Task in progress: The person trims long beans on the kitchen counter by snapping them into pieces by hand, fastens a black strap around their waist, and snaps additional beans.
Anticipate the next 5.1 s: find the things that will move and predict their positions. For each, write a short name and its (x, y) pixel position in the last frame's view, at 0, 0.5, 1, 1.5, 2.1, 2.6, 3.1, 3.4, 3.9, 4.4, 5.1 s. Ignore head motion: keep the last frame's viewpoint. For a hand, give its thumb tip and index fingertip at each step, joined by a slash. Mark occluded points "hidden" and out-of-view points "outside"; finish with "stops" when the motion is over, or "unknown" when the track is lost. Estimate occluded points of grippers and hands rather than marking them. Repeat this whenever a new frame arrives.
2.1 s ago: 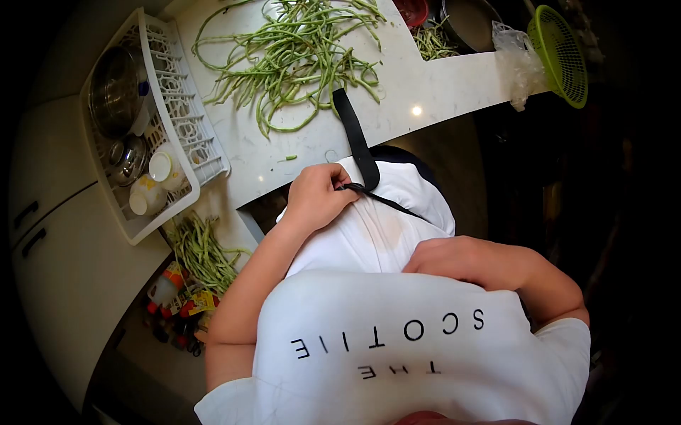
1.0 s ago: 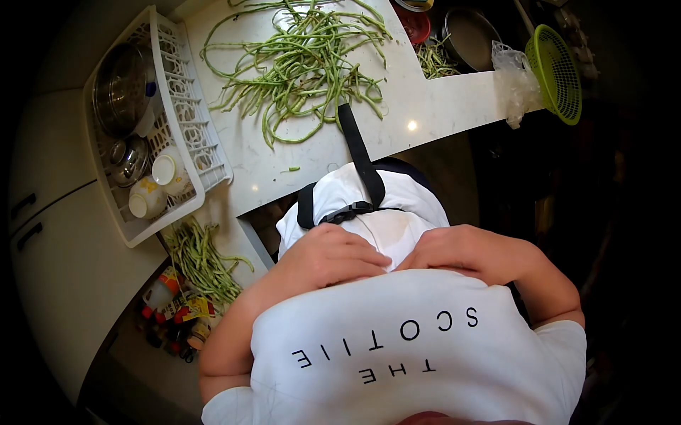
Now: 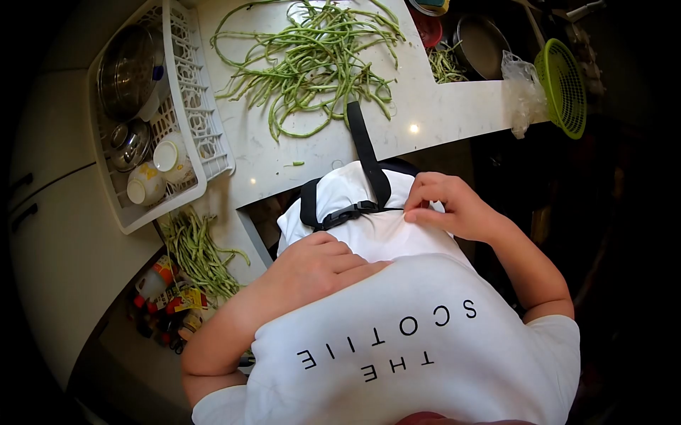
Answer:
left hand: (354, 288)/(387, 261) (352, 284)/(383, 256) (350, 278)/(382, 250) (350, 273)/(381, 246) (353, 272)/(385, 247) (357, 269)/(386, 249) (316, 183)/(311, 182) (327, 204)/(319, 199) (372, 285)/(389, 269) (371, 277)/(392, 261) (376, 189)/(372, 187)
right hand: (413, 223)/(410, 217) (388, 166)/(397, 181) (381, 162)/(375, 163) (376, 138)/(383, 136) (387, 133)/(391, 143) (377, 145)/(389, 156) (364, 134)/(379, 146) (364, 137)/(382, 149) (368, 142)/(382, 154) (411, 120)/(414, 139) (392, 94)/(391, 90)

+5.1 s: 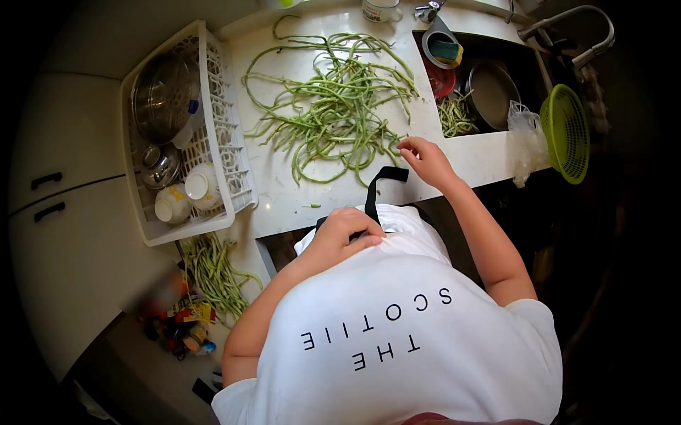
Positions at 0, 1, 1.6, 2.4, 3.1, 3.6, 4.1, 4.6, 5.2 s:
long green bean: hidden hidden hidden hidden hidden (334, 171) (299, 162) (259, 129) (270, 141)
left hand: (379, 242)/(377, 239) (347, 242)/(358, 242) (335, 217)/(331, 212) (310, 201)/(305, 199) (352, 254)/(347, 248) (338, 231)/(337, 230) (278, 136)/(298, 128) (207, 124)/(231, 106) (198, 151)/(225, 146)
right hand: (402, 152)/(401, 147) (415, 160)/(413, 158) (389, 212)/(392, 209) (410, 161)/(410, 164) (394, 176)/(395, 175) (352, 153)/(351, 149) (308, 174)/(301, 162) (374, 133)/(365, 131) (396, 124)/(388, 118)

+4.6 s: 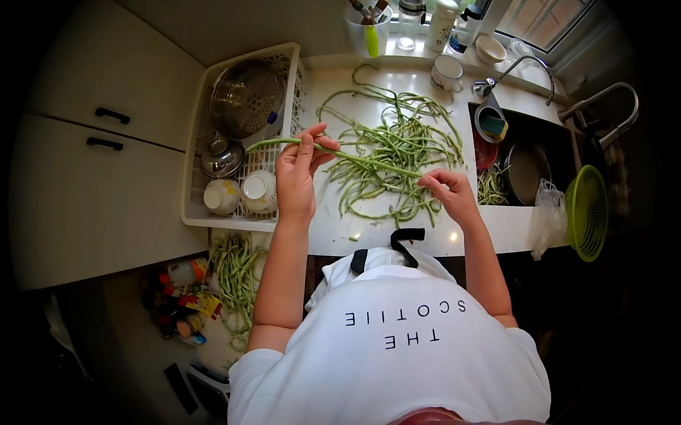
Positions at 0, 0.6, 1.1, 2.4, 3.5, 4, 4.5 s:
long green bean: (338, 154) (345, 167) (365, 185) (377, 194) (323, 213) hidden hidden
long green bean: hidden hidden hidden hidden (399, 206) (398, 215) (394, 221)
left hand: (305, 134)/(325, 128) (286, 154)/(305, 158) (335, 194)/(334, 206) (354, 170)/(376, 164) (315, 185)/(324, 173) (385, 221)/(394, 218) (383, 219)/(388, 212)
right hand: (425, 184)/(418, 181) (444, 180)/(439, 174) (450, 181)/(450, 175) (387, 220)/(376, 216) (407, 205)/(406, 202) (407, 218)/(401, 206) (398, 219)/(397, 214)

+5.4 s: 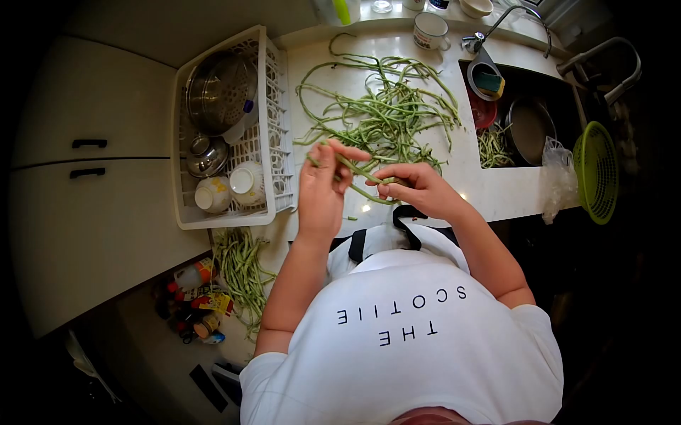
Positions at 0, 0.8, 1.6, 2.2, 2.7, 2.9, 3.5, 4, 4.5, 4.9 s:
long green bean: (356, 190) (320, 180) (371, 193) (347, 229) (350, 266) (346, 270) (350, 276) (349, 218) (343, 194) (360, 191)
long green bean: (372, 178) (339, 165) (388, 167) (355, 214) (332, 284) (331, 290) (338, 293) (351, 211) (335, 180) hidden
left hand: (322, 146)/(341, 153) (260, 144)/(268, 144) (328, 156)/(351, 164) (378, 205)/(390, 203) (395, 317)/(417, 302) (387, 327)/(415, 308) (390, 328)/(415, 309) (381, 215)/(387, 204) (367, 166)/(369, 163) (384, 164)/(382, 161)
right hand: (383, 183)/(372, 182) (397, 189)/(394, 191) (412, 159)/(404, 163) (467, 177)/(462, 175) (438, 219)/(438, 220) (439, 226)/(438, 226) (443, 235)/(444, 233) (444, 186)/(419, 183) (394, 169)/(381, 168) (391, 160)/(388, 164)

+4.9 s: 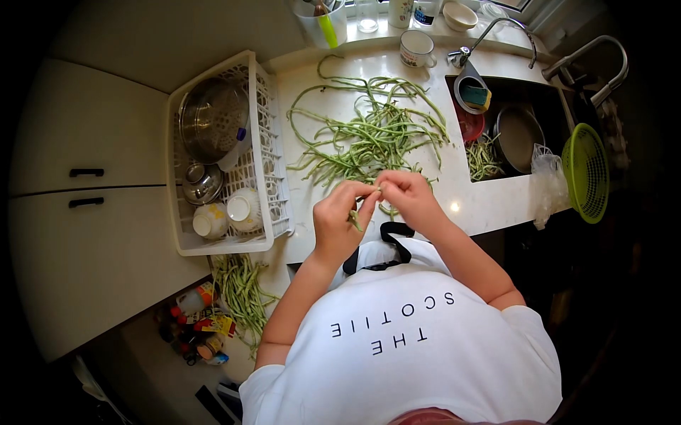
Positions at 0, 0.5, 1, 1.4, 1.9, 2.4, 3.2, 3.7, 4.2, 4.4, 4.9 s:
long green bean: (354, 221) (412, 183) (365, 182) (355, 198) (350, 201) (306, 215) (314, 195) (305, 202) (268, 212) (276, 212) (291, 215)
long green bean: hidden hidden hidden (355, 189) (348, 195) (304, 208) hidden hidden (267, 206) (275, 207) (293, 210)
long green bean: hidden hidden hidden hidden hidden (423, 145) (362, 186) (360, 196) (344, 178) (350, 177) (305, 197)
left hand: (376, 194)/(373, 191) (430, 164)/(432, 159) (393, 165)/(391, 161) (338, 159)/(363, 141) (318, 164)/(334, 179) (296, 188)/(315, 178) (298, 161)/(322, 151) (291, 167)/(304, 148) (244, 181)/(257, 171) (253, 182)/(266, 170) (268, 187)/(281, 175)
right hand: (382, 188)/(379, 192) (464, 144)/(445, 145) (413, 168)/(400, 161) (385, 189)/(379, 210) (396, 188)/(394, 202) (432, 151)/(429, 144) (375, 192)/(377, 187) (375, 202)/(370, 193) (392, 183)/(383, 176) (396, 176)/(394, 178) (436, 166)/(438, 154)

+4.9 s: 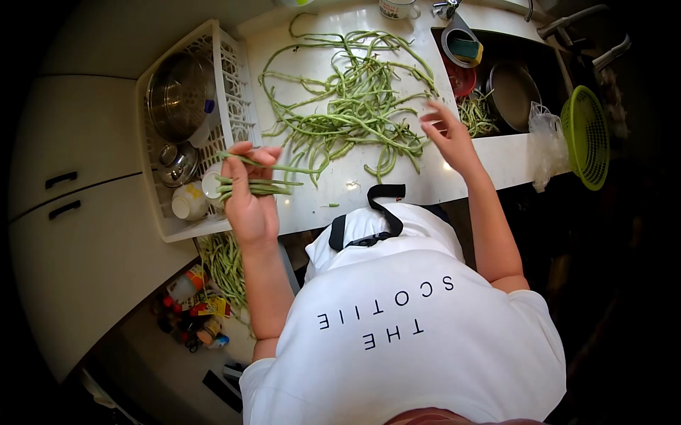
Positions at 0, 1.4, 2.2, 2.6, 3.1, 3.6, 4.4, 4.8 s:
long green bean: (257, 188) (287, 189) (304, 188) (294, 176) (240, 192) (255, 192) (261, 175) (257, 183)
long green bean: (259, 182) hidden (303, 182) (293, 170) (241, 187) hidden hidden hidden
long green bean: (271, 166) (289, 181) (307, 187) (299, 175) (257, 192) hidden hidden hidden
green bean piece: hidden (431, 140) (324, 170) (309, 153) (246, 189) hidden hidden hidden
long green bean: hidden (345, 120) (345, 120) (345, 120) (367, 128) (368, 122) (338, 119) (283, 169)
left hand: (228, 159)/(242, 144) (276, 150)/(298, 132) (300, 149)/(314, 144) (254, 140)/(266, 133) (175, 170)/(193, 191) (250, 160)/(275, 158) (276, 150)/(290, 147) (258, 152)/(273, 145)
right hand: (424, 121)/(426, 108) (441, 138)/(442, 133) (356, 148)/(335, 138) (345, 163)/(332, 174) (395, 152)/(393, 148) (391, 134)/(389, 133) (395, 120)/(381, 93) (374, 132)/(367, 95)

